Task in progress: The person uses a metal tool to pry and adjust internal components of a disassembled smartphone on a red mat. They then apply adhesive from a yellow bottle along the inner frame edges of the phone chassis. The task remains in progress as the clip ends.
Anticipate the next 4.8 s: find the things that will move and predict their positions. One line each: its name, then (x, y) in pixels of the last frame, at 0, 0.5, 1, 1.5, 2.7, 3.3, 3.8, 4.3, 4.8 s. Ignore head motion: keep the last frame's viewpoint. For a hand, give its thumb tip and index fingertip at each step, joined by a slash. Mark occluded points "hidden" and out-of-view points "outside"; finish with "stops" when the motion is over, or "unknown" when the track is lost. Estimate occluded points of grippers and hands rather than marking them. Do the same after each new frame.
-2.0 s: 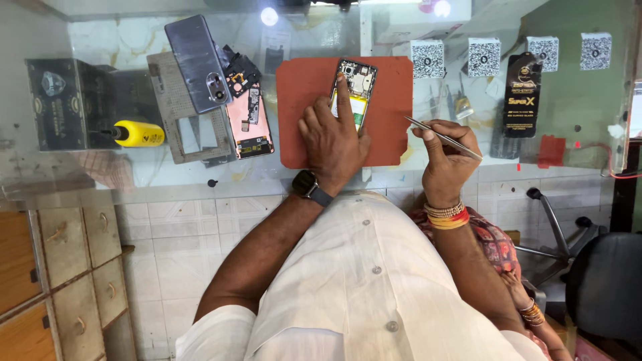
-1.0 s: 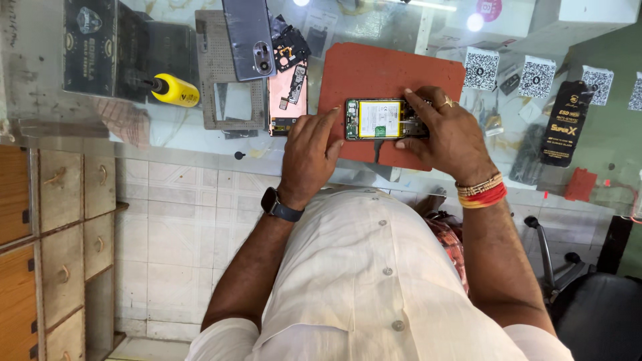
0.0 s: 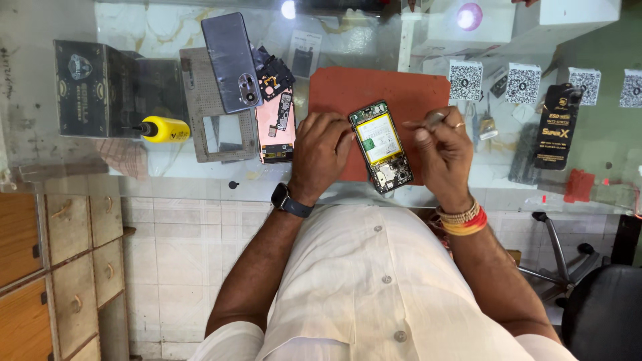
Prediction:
disassembled smartphone chassis: (381, 146) (390, 137) (399, 135) (404, 137) (412, 138) (416, 135) (418, 138) (415, 142) (417, 143)
metal tweezers: (426, 122) (428, 81) (442, 78) (433, 89) hidden hidden hidden hidden (476, 108)
left hand: (351, 135)/(348, 127) (363, 116)/(362, 109) (372, 111)/(370, 106) (376, 112)/(372, 110) (385, 113)/(381, 111) (384, 116)/(384, 103) (391, 129)/(392, 109) (387, 135)/(391, 112) (389, 136)/(393, 115)
right hand: (420, 131)/(418, 135) (419, 82)/(413, 88) (427, 84)/(423, 83) (427, 88)/(425, 87) (406, 117)/(398, 103) (409, 124)/(397, 104) (411, 125)/(401, 106) (438, 103)/(430, 90) (466, 108)/(444, 93)

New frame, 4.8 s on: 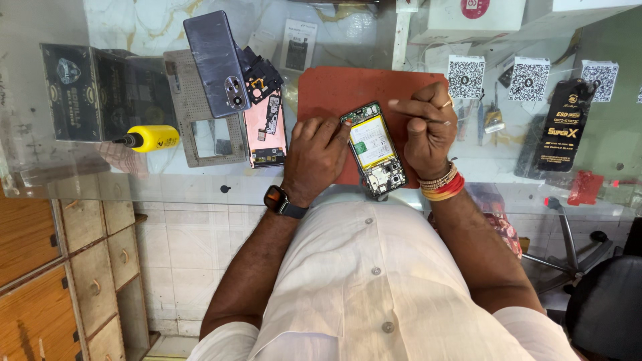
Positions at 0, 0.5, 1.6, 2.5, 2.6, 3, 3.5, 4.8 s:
disassembled smartphone chassis: (373, 149) (372, 150) (368, 151) (360, 156) (359, 157) (364, 161) (375, 163) (370, 126)
metal tweezers: (423, 118) hidden hidden hidden hidden hidden (462, 158) (505, 136)
left hand: (346, 142)/(349, 121) (344, 143)/(348, 124) (337, 147)/(340, 124) (305, 159)/(302, 139) (312, 164)/(309, 141) (341, 172)/(359, 143) (350, 171)/(370, 160) (383, 151)/(376, 139)
right hand: (409, 120)/(395, 101) (370, 134)/(359, 122) (362, 133)/(348, 122) (344, 193)/(378, 168) (346, 194)/(379, 172) (344, 207)/(371, 176) (454, 166)/(464, 163) (481, 154)/(490, 143)

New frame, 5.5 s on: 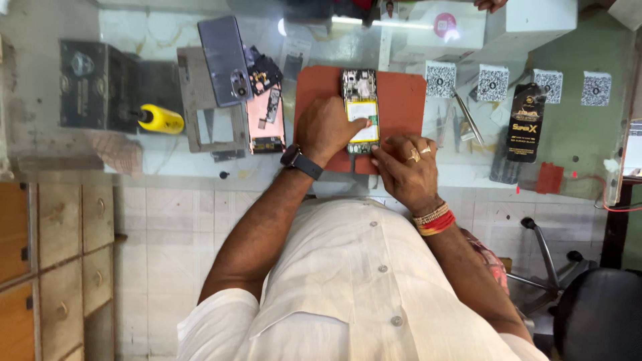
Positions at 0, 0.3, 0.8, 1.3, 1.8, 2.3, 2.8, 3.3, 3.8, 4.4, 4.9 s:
disassembled smartphone chassis: (361, 111) (359, 109) (347, 105) stops
yellow adhesive tube with black nozzle: hidden hidden hidden hidden hidden hidden hidden (474, 199) (382, 128) (395, 146) (393, 114)
left hand: (367, 124)/(349, 117) (362, 123)/(340, 117) (291, 217)/(286, 203) (311, 187)/(308, 183) (416, 241)/(411, 228) (443, 237)/(433, 230) (452, 235)/(443, 219) (410, 223)/(407, 207) (358, 145)/(365, 160) (376, 134)/(381, 127) (383, 125)/(375, 135)
right hand: (375, 161)/(374, 149) (362, 154)/(362, 147) (385, 171)/(391, 178) (394, 211)/(396, 229) (487, 139)/(494, 128) (508, 123)/(514, 111) (500, 152)/(510, 144) (448, 213)/(455, 215) (360, 155)/(367, 146) (387, 146)/(387, 147) (395, 144)/(402, 133)

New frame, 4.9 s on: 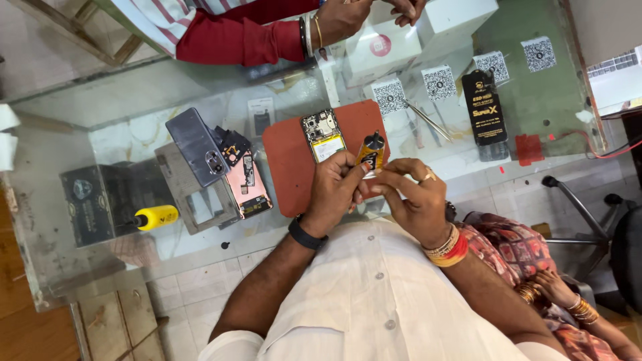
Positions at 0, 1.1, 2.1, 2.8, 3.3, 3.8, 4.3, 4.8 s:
yellow adhesive tube with black nozzle: (371, 154) (397, 168) (384, 172) (403, 171) (432, 177) (432, 173) (422, 176) (423, 172)
left hand: (367, 165)/(362, 176) (383, 181)/(382, 182) (377, 182)/(375, 189) (398, 182)/(392, 184) (397, 173)/(400, 165) (400, 172)/(400, 166) (393, 170)/(392, 172) (392, 170)/(390, 171)
right hand: (382, 182)/(384, 171) (396, 178)/(415, 152) (392, 184)/(391, 180) (406, 175)/(400, 161) (433, 174)/(437, 164) (433, 171)/(437, 161) (434, 174)/(431, 163) (428, 171)/(428, 160)

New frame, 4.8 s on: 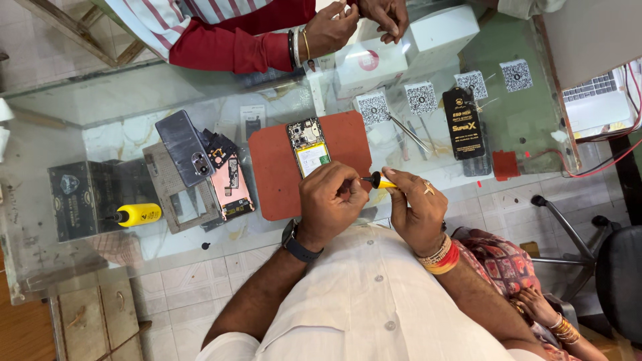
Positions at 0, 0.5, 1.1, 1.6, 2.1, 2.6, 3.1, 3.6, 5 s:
yellow adhesive tube with black nozzle: (386, 183) (402, 171) (418, 167) (431, 173) (448, 165) (448, 139) (414, 146) (420, 149) (415, 144)
left hand: (357, 179)/(354, 180) (332, 167)/(332, 169) (274, 162)/(283, 162) (357, 139)/(350, 141) (395, 140)/(392, 136) (346, 148)/(308, 129) (336, 139)/(308, 108) (342, 153)/(315, 117) (340, 146)/(310, 109)
right hand: (391, 182)/(391, 171) (404, 174)/(402, 164) (419, 173)/(414, 165) (431, 178)/(427, 167) (449, 171)/(445, 159) (451, 139)/(445, 138) (410, 150)/(406, 142) (423, 149)/(415, 146) (416, 148)/(408, 135)

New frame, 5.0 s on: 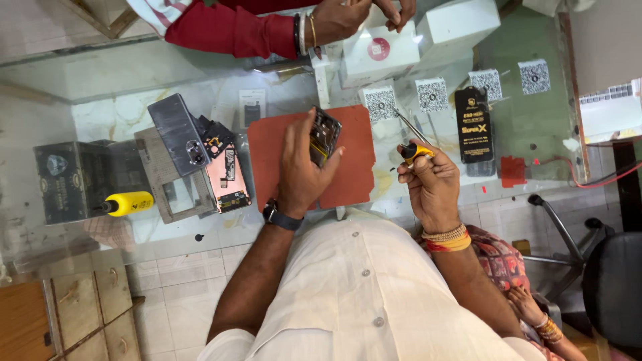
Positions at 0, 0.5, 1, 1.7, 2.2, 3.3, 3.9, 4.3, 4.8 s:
disassembled smartphone chassis: (318, 146) (322, 162) (324, 165) (333, 171) (341, 178) (353, 183) stops
yellow adhesive tube with black nozzle: (419, 152) (416, 139) (387, 145) (359, 165) (399, 147) (356, 114) stops
left hand: (341, 150)/(312, 111) (297, 145)/(328, 131) (317, 156)/(325, 143) (314, 154)/(327, 145) (307, 155)/(338, 150) (293, 180)/(311, 149) (298, 177)/(316, 158) (298, 196)/(310, 156) (297, 193)/(313, 162)
right hand: (420, 156)/(413, 142) (418, 144)/(409, 137) (389, 147)/(382, 142) (358, 166)/(360, 159) (404, 149)/(397, 147) (360, 113)/(351, 114) unknown

